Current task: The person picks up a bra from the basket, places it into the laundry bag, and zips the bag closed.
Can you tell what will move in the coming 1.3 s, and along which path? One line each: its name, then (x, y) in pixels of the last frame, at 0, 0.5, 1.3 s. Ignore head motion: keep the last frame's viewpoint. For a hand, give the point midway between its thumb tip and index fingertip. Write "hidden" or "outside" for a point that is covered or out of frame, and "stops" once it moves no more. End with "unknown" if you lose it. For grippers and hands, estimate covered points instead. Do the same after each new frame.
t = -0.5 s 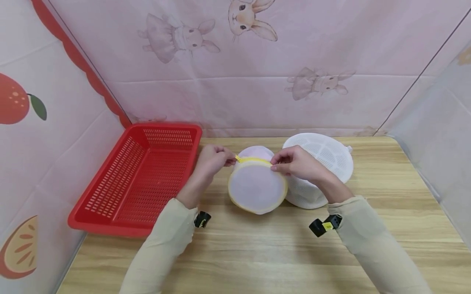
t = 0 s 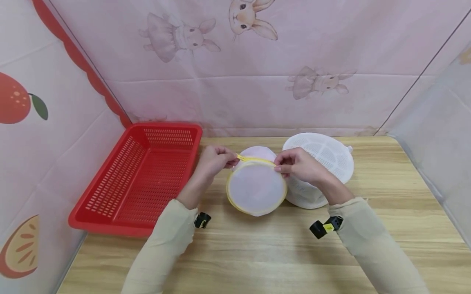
left hand: (233, 155) (228, 166) unknown

